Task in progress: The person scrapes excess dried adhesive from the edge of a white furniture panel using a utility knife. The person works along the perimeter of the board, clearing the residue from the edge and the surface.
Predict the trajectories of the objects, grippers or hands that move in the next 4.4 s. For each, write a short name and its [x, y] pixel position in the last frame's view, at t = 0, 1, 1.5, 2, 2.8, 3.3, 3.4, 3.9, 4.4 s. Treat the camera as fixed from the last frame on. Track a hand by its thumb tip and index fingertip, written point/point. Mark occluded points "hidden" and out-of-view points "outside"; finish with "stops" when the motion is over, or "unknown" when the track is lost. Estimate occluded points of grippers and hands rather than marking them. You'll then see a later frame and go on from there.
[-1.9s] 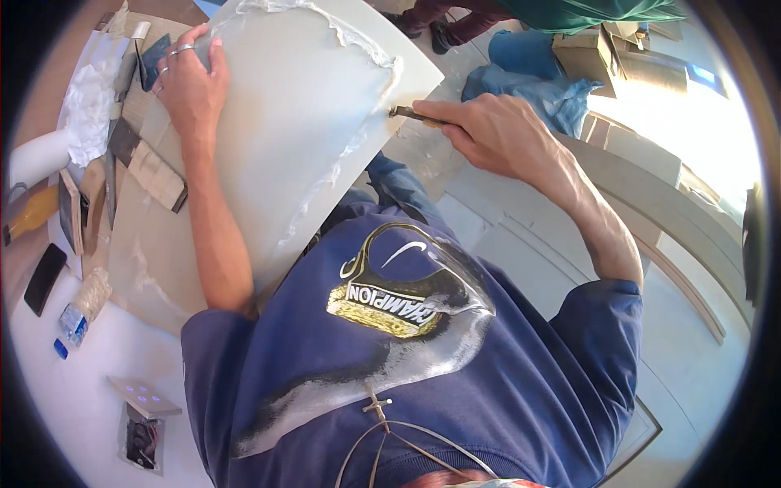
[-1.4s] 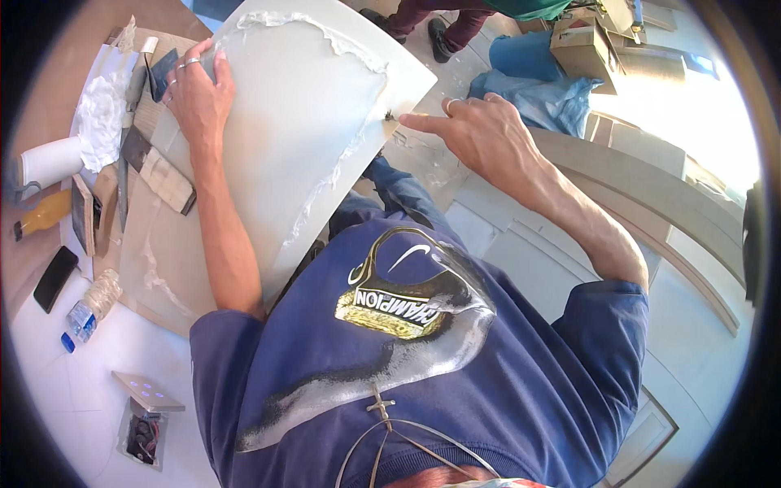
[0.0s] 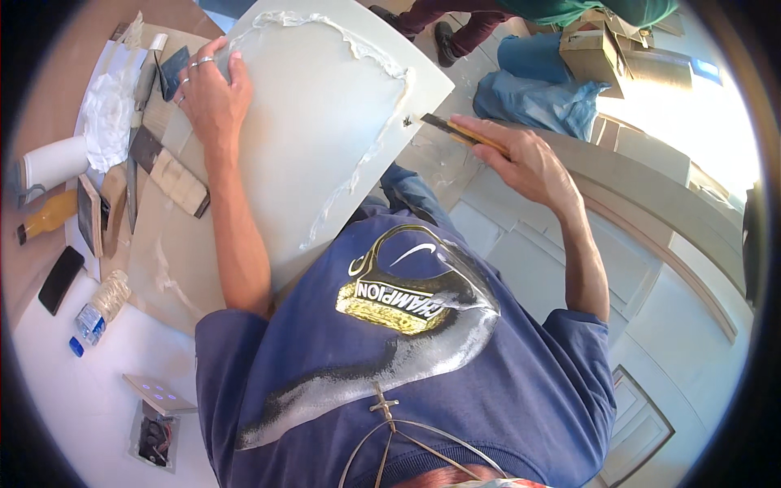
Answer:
yellow utility knife: [470, 135] [454, 165] [456, 194] [440, 206] [449, 199] [439, 207] [440, 207] [422, 222] [425, 210]
left hand: [236, 56]/[220, 42] [229, 63]/[215, 48] [236, 70]/[221, 54] [233, 75]/[219, 61] [226, 77]/[215, 61] [225, 82]/[212, 65] [226, 82]/[214, 65] [225, 94]/[214, 76] [215, 96]/[205, 79]
right hand: [479, 147]/[456, 118] [459, 170]/[440, 138] [460, 188]/[452, 164] [435, 208]/[439, 174] [452, 202]/[449, 166] [439, 198]/[435, 172] [443, 194]/[436, 172] [416, 213]/[427, 185] [423, 200]/[419, 177]

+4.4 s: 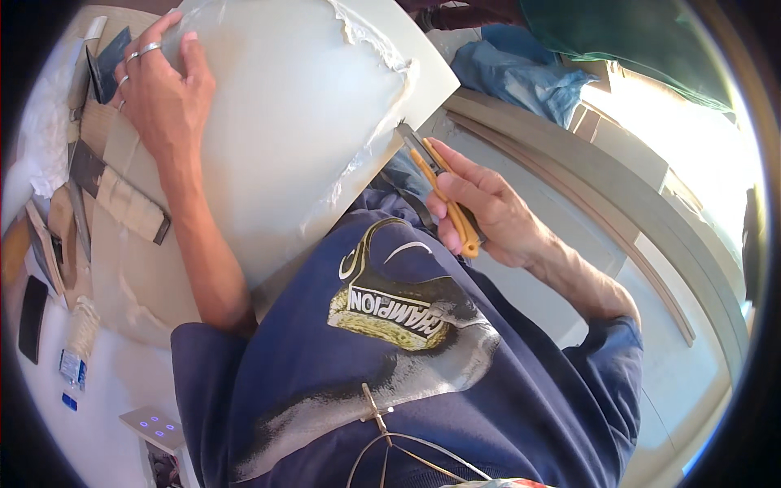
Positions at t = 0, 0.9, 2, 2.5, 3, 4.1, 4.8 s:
yellow utility knife: [439, 185] [439, 198] [445, 188] [442, 139] [477, 134] [475, 124] [455, 128]
left hand: [188, 35]/[178, 16] [192, 42]/[179, 21] [175, 44]/[162, 28] [223, 61]/[212, 45] [272, 96]/[244, 82] [291, 80]/[258, 68] [274, 87]/[257, 76]
right hand: [444, 175]/[430, 146] [449, 185]/[434, 156] [449, 190]/[449, 136] [439, 143]/[448, 96] [477, 141]/[477, 103] [475, 127]/[477, 91] [453, 134]/[454, 98]

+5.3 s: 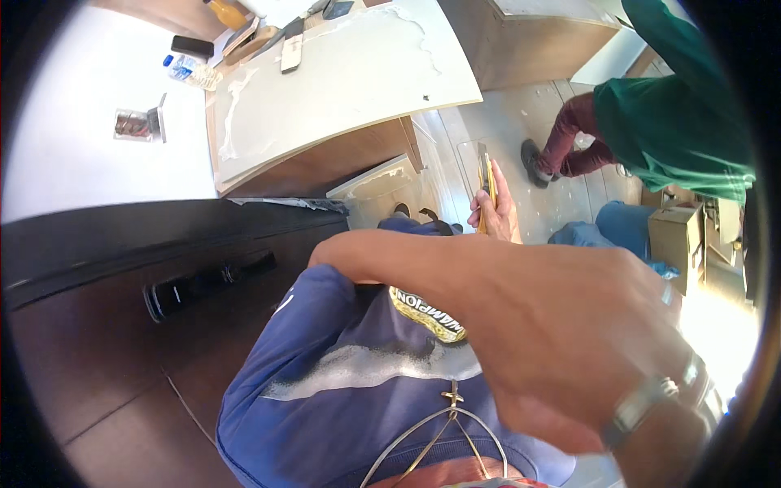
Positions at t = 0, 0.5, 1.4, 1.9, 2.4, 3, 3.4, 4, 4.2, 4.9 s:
yellow utility knife: [488, 189] [439, 190] [434, 186] [470, 180] [480, 179] [478, 169] [465, 172] [450, 176] [449, 173] [448, 162]
left hand: [633, 350]/[695, 354] [491, 451]/[517, 463] [448, 426]/[465, 430] [571, 320]/[596, 370] [547, 266]/[572, 270] [527, 238]/[547, 236] [414, 119]/[430, 109] [434, 131]/[436, 116] [438, 134]/[442, 113] [433, 126]/[434, 99]
right hand: [482, 194]/[495, 164] [432, 194]/[451, 167] [426, 195]/[444, 165] [453, 195]/[467, 166] [464, 190]/[476, 162] [460, 187]/[470, 160] [465, 178]/[475, 148] [447, 183]/[455, 147] [448, 179]/[454, 143] [444, 170]/[453, 133]

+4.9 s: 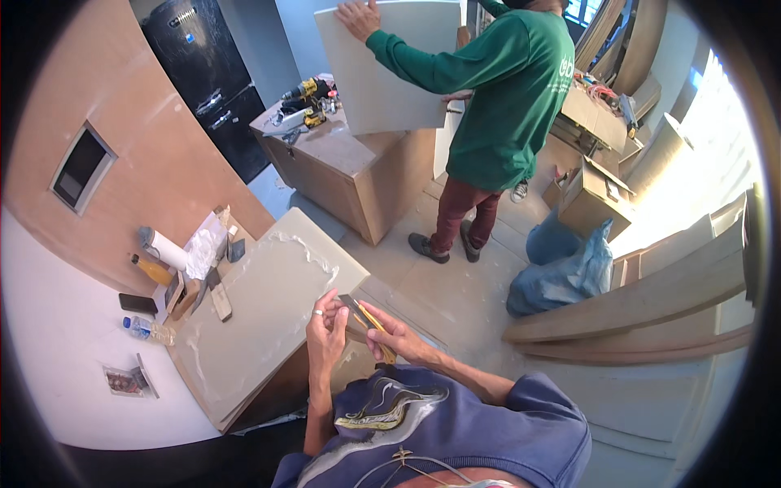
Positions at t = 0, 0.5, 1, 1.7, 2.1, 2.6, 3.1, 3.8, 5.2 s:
yellow utility knife: [370, 326] [380, 314] [410, 309] [401, 317] [410, 320] [415, 329] [368, 305] [368, 312] [380, 342]
left hand: [344, 309]/[334, 290] [284, 291]/[271, 274] [236, 311]/[229, 307] [236, 312]/[230, 308] [231, 312]/[226, 309] [238, 312]/[232, 306] [271, 250]/[270, 243] [279, 245]/[275, 236] [284, 258]/[277, 246]
right hand: [369, 333]/[361, 303] [377, 321]/[372, 292] [405, 312]/[403, 286] [396, 320]/[389, 295] [405, 323]/[399, 299] [412, 334]/[407, 309] [374, 316]/[364, 292] [376, 322]/[365, 301] [376, 331]/[383, 327]

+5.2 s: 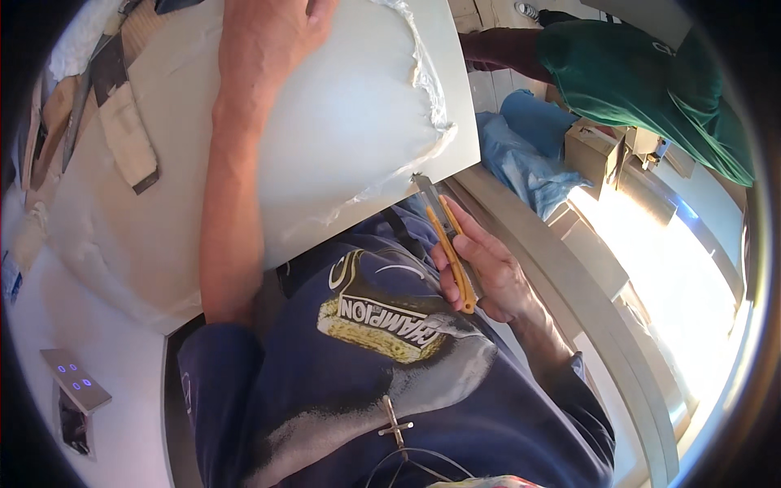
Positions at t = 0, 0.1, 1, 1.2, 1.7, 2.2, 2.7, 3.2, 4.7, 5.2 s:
yellow utility knife: [447, 238] [452, 247] [435, 230] [443, 244] [443, 239] [441, 238] [436, 238] [448, 251] [430, 248] [436, 245]
left hand: outside outside outside outside outside [378, 0]/outside [379, 1]/outside [383, 29]/outside [377, 14]/outside [377, 15]/outside
right hand: [462, 235]/[444, 198] [464, 245]/[448, 210] [440, 221]/[451, 197] [450, 241]/[455, 207] [452, 234]/[456, 205] [445, 232]/[454, 199] [436, 234]/[452, 198] [453, 251]/[461, 215] [431, 240]/[447, 207] [441, 230]/[447, 203]

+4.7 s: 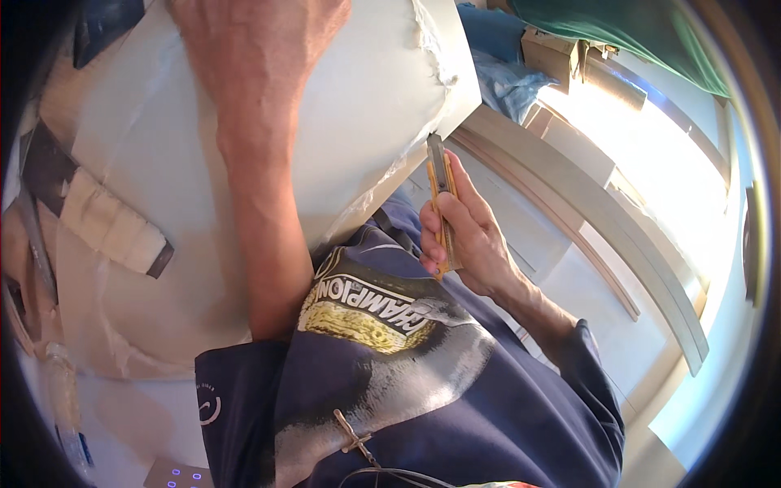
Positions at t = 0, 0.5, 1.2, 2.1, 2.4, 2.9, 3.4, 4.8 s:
yellow utility knife: [441, 203] [446, 199] [449, 198] [415, 201] [419, 205] [417, 207] [417, 209] outside
right hand: [441, 196]/[444, 151] [450, 184]/[443, 147] [455, 187]/[446, 148] [421, 189]/[421, 156] [426, 197]/[423, 159] [426, 194]/[420, 160] [428, 199]/[419, 160] [376, 21]/outside

